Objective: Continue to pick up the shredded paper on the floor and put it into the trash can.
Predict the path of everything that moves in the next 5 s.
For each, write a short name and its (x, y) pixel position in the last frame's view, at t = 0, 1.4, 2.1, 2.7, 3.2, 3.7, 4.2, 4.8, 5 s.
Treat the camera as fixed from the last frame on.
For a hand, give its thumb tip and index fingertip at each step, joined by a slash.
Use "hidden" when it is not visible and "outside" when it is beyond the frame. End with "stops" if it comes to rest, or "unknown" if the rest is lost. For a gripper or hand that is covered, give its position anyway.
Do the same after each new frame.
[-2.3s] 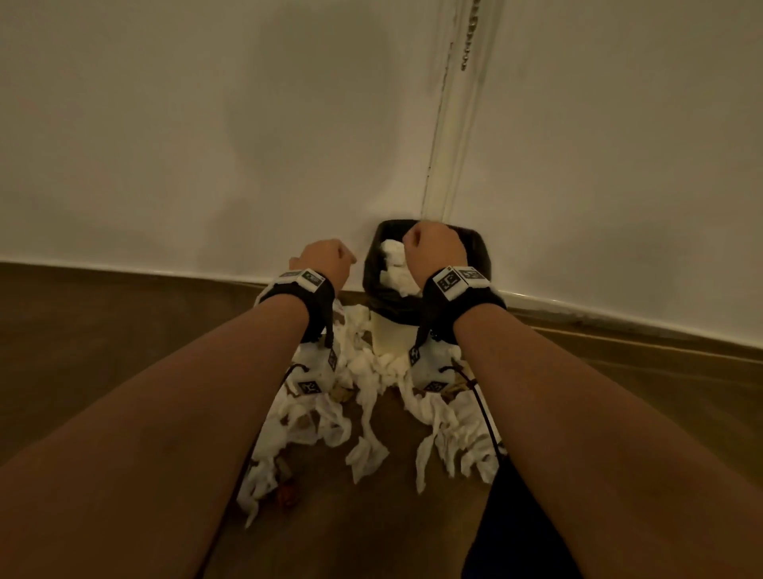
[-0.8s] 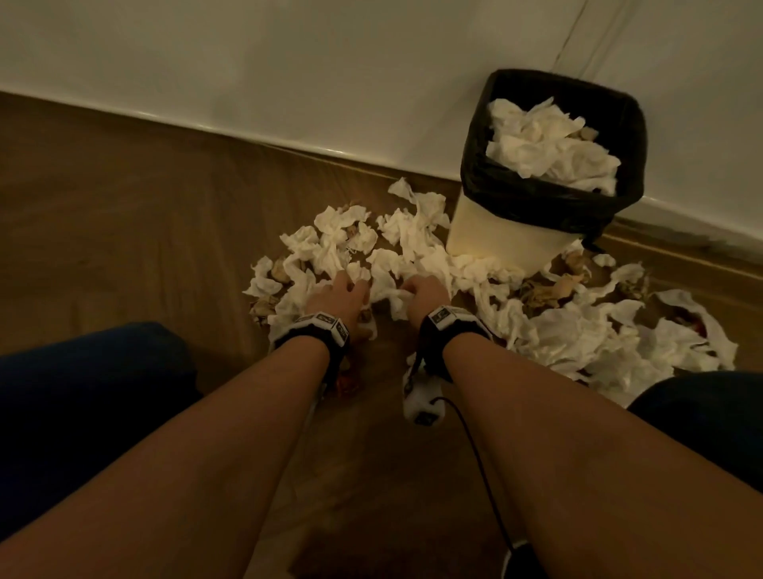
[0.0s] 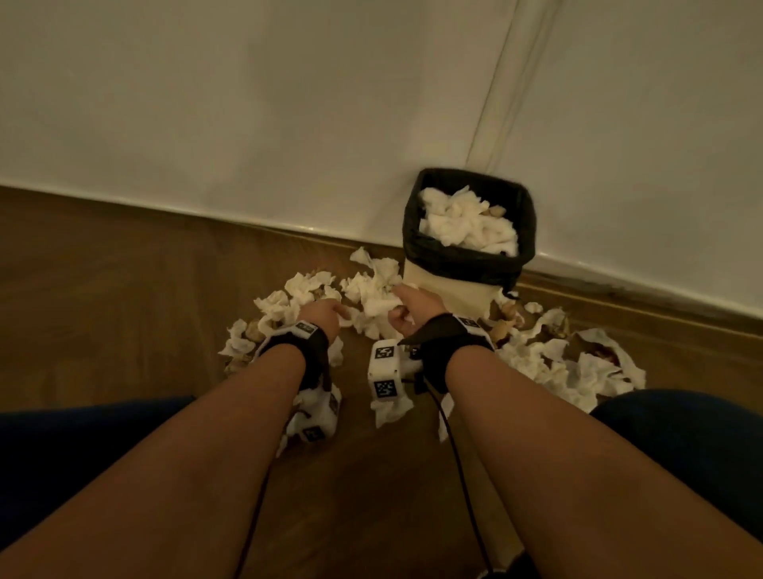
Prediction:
crumpled white paper bunch: (335, 347) (498, 157) (476, 195) (453, 209) stops
white paper wad: (381, 306) (544, 184) (498, 208) (495, 210) stops
left hand: (324, 315)/(345, 318) (487, 159)/(469, 147) (468, 188)/(467, 184) unknown
right hand: (392, 292)/(392, 294) (535, 187)/(541, 176) (496, 191)/(495, 206) unknown

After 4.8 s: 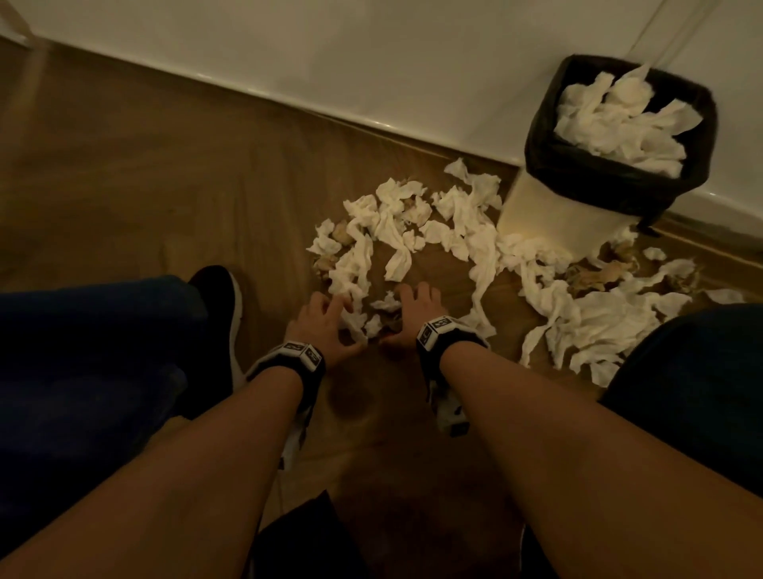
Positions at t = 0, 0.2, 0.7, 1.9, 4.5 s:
red and brown paper scrap: (389, 324) (388, 324) (409, 315) (456, 265) (648, 148)
bunch of white paper shreds: (355, 322) (361, 322) (350, 300) (357, 268) (615, 98)
left hand: (365, 342)/(348, 308) (370, 352)/(354, 308) (358, 328)/(355, 318) (353, 256)/(363, 257) (614, 80)/(600, 92)
right hand: (381, 343)/(399, 291) (390, 339)/(390, 307) (400, 311)/(406, 303) (450, 227)/(440, 237) (659, 109)/(660, 102)

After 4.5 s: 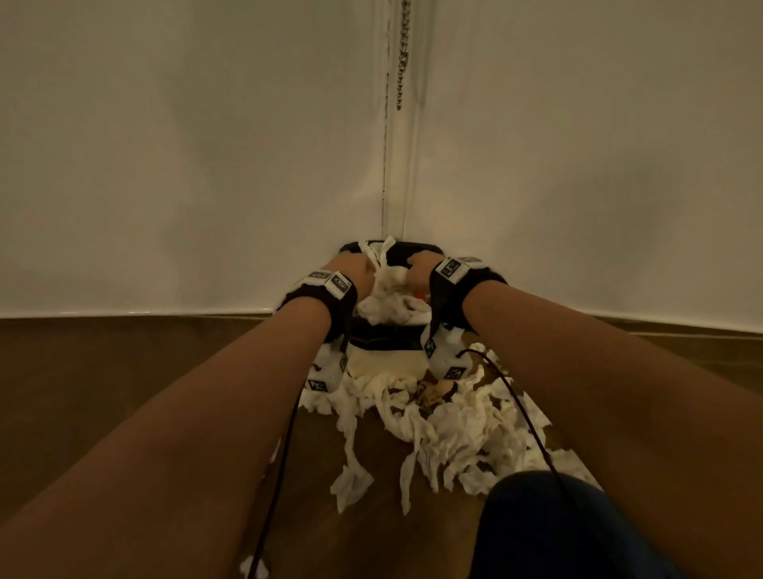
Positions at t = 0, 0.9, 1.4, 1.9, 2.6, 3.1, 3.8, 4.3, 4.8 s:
long white paper strip: (351, 480) (351, 480) (342, 482) (334, 483) (343, 440) (355, 380) (420, 262) (394, 282) (386, 277)
small white paper scrap: (253, 567) (253, 567) (253, 567) (270, 560) (281, 537) (314, 386) (364, 274) hidden hidden
left hand: (367, 267)/(368, 269) (295, 469)/(298, 458) outside/(264, 538) (279, 561)/(266, 551) (284, 532)/(282, 530) (323, 388)/(314, 379) (360, 269)/(364, 266) (384, 292)/(371, 283) (336, 267)/(349, 256)
right hand: (405, 276)/(409, 265) (352, 431)/(348, 432) (326, 496)/(328, 452) (334, 478)/(341, 468) (331, 472)/(342, 472) (356, 353)/(351, 353) (421, 256)/(419, 251) (395, 274)/(402, 273) (402, 257)/(407, 243)

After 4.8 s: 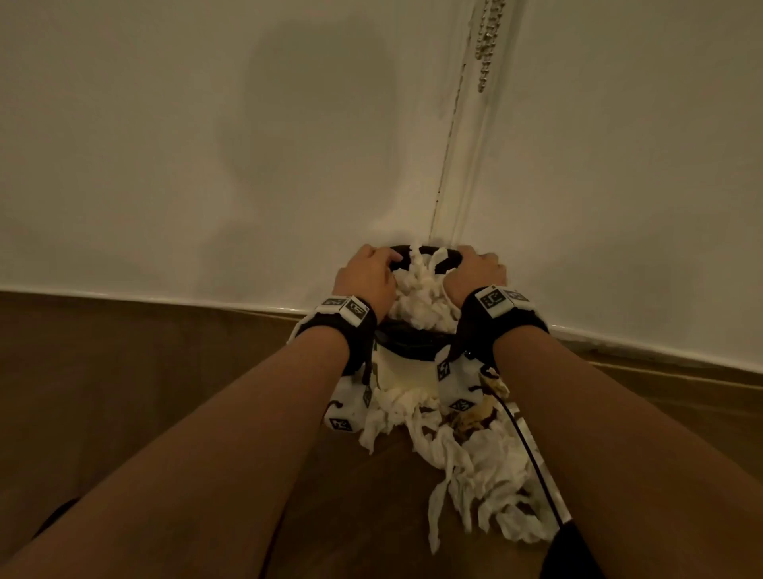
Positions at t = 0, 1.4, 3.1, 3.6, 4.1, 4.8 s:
twisted white paper shreds: hidden (229, 476) (319, 298) (439, 253) (432, 267) (398, 294)
handful of white paper strips: hidden (282, 436) (389, 301) (460, 280) (459, 277) (458, 272)
left hand: (386, 265)/(398, 256) (223, 495)/(218, 493) (309, 309)/(313, 291) (435, 258)/(434, 253) (436, 287)/(426, 285) (306, 311)/(315, 309)
right hand: (455, 262)/(459, 250) (276, 461)/(275, 431) (388, 286)/(383, 282) (473, 262)/(468, 266) (449, 285)/(455, 284) (409, 266)/(397, 258)

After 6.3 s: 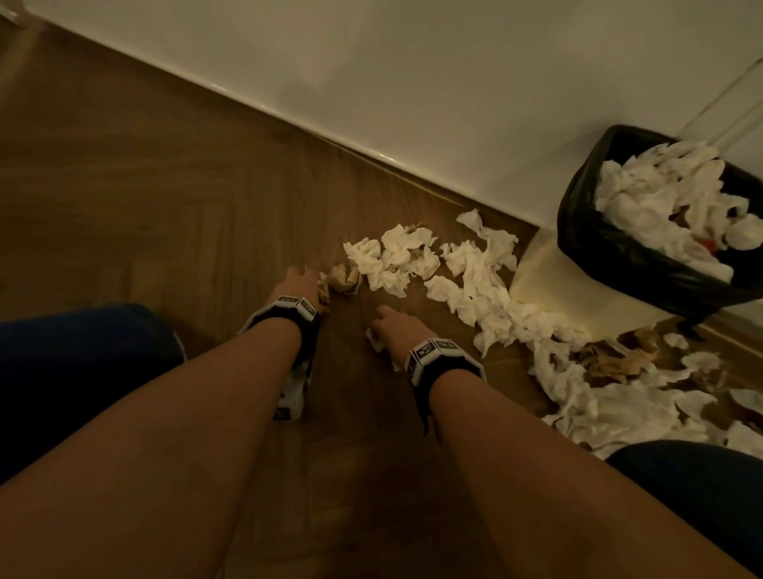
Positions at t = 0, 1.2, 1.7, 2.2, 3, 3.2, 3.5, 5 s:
brown and white paper clump: (330, 282) (631, 177) outside (706, 161) (659, 176) (648, 180) (633, 185) (633, 185)
short white paper strip: (378, 340) (678, 186) outside (732, 196) (699, 188) (691, 186) (681, 184) (681, 184)
left hand: (326, 306)/(311, 274) (666, 202)/(599, 205) outside/(737, 155) (703, 149)/(692, 135) (639, 212)/(624, 200) (636, 223)/(630, 176) (666, 135)/(661, 137) (340, 286)/(326, 270)
right hand: (385, 338)/(380, 335) (678, 195)/(678, 179) outside (759, 176)/(738, 208) (651, 241)/(651, 216) (658, 219)/(676, 203) outside/(743, 200) (380, 244)/(375, 248)

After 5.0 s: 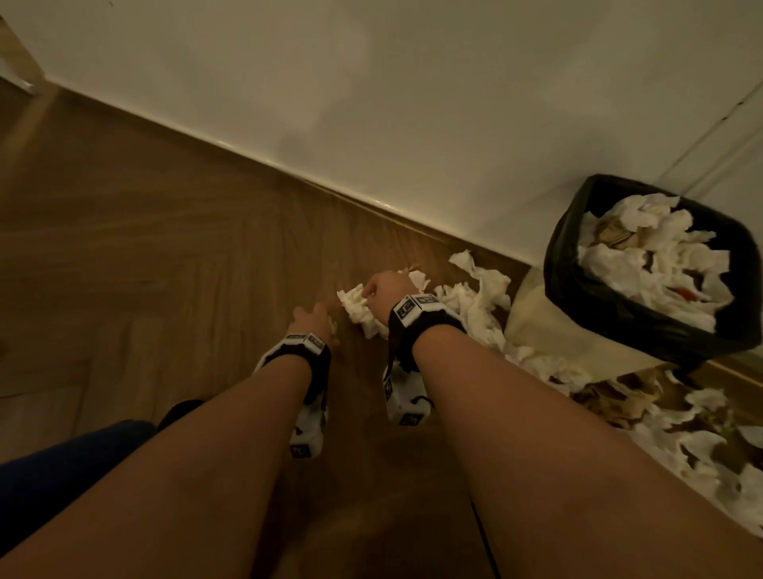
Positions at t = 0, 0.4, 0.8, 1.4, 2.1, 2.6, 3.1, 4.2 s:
crumpled white paper piece: (360, 309) (341, 295) (361, 302) (483, 217) outside stops
small brown paper wad: (330, 326) (318, 309) hidden hidden (671, 203) hidden hidden hidden
left hand: (335, 334)/(321, 316) (324, 312)/(308, 308) (326, 296)/(310, 307) (376, 181)/(377, 206) (737, 155)/(673, 95) (715, 81)/(691, 157) (642, 205)/(641, 192) (620, 264)/(615, 225)
right hand: (372, 293)/(368, 295) (346, 326)/(334, 301) (357, 306)/(356, 302) (469, 176)/(453, 175) outside unknown

